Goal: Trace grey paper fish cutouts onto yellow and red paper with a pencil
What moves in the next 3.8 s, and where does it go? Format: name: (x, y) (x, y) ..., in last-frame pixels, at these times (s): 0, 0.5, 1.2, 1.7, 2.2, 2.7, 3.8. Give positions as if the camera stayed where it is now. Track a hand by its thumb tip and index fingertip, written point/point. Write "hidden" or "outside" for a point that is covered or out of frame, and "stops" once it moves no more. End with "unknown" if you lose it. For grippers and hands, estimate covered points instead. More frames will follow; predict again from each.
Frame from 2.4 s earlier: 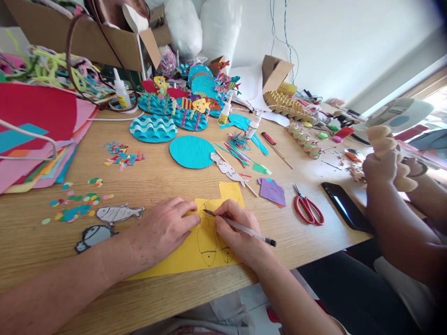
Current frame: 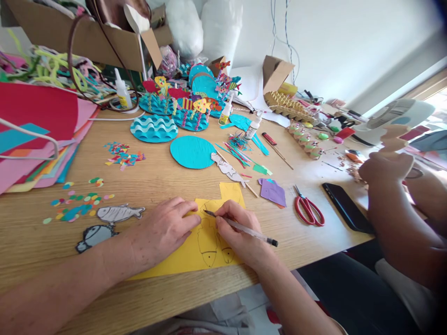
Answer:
clear pen with black ends: (240, 227) (241, 227) (240, 227) (255, 220) (244, 224) (243, 224) (249, 226)
left hand: (188, 223)/(195, 226) (188, 222)/(195, 226) (189, 223)/(196, 225) (187, 220)/(198, 221) (190, 213)/(200, 219) (192, 213)/(200, 221) (188, 214)/(200, 220)
right hand: (220, 219)/(219, 222) (219, 219)/(218, 221) (219, 218)/(219, 221) (230, 212)/(228, 213) (225, 214)/(220, 214) (224, 214)/(219, 214) (230, 215)/(224, 214)

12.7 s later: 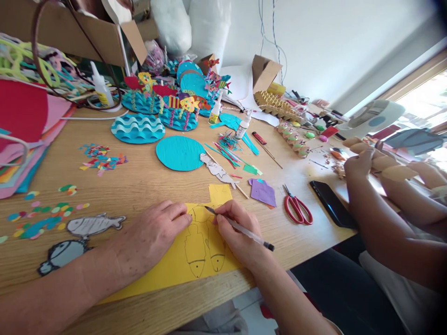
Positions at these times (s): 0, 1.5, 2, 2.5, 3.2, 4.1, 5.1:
clear pen with black ends: (240, 227) (286, 259) outside (272, 326) (267, 264) (264, 259) (263, 258)
left hand: (174, 221)/(187, 225) (163, 243)/(173, 240) unknown
right hand: (221, 219)/(215, 217) (268, 237)/(260, 233) outside (251, 301)/(240, 288) (252, 259)/(250, 238) (250, 258)/(246, 235) (245, 258)/(245, 230)

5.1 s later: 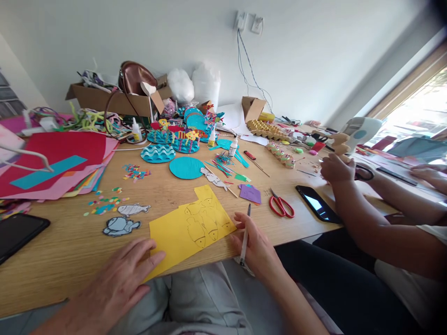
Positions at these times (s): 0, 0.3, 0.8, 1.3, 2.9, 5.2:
clear pen with black ends: (246, 234) (254, 244) (245, 282) (325, 252) (219, 200) (189, 205)
yellow paper with fish outlines: (187, 231) (187, 236) (182, 249) (230, 229) (249, 197) (249, 197)
left hand: (138, 274)/(164, 259) (140, 277)/(163, 268) (136, 287)/(154, 277) (190, 278)/(222, 277) (122, 165)/(128, 165) unknown
right hand: (233, 234)/(233, 216) (242, 237)/(239, 230) (230, 271)/(227, 258) (289, 227)/(292, 217) (218, 197)/(204, 188) (190, 207)/(177, 193)

